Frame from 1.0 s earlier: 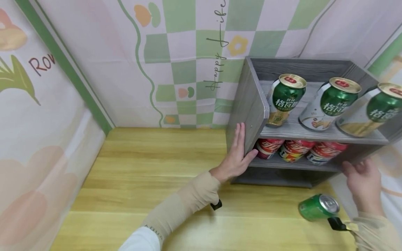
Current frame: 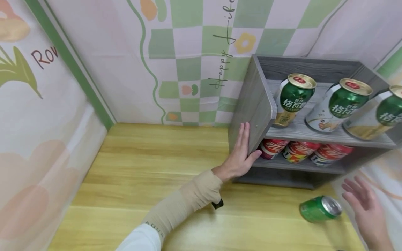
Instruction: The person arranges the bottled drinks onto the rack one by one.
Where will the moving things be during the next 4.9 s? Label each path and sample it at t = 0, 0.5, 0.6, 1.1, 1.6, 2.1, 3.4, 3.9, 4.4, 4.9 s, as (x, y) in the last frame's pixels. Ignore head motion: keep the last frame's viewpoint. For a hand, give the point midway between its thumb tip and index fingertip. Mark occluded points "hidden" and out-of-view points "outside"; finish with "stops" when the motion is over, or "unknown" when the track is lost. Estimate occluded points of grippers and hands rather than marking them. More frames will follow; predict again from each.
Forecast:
small green soda can with silver top: (320, 209) (320, 209) (320, 209) (320, 208) (319, 208) (313, 199) (283, 178) (269, 175) (262, 173) (260, 172)
right hand: (357, 185) (336, 198) (334, 199) (333, 201) (332, 201) (326, 192) (292, 172) (279, 170) (271, 167) (269, 164)

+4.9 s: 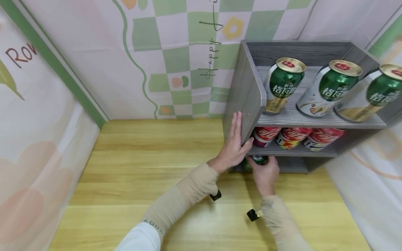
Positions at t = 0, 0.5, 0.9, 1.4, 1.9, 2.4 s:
right hand: (263, 153) (260, 151) (260, 149) (261, 148) (274, 152) (277, 153)

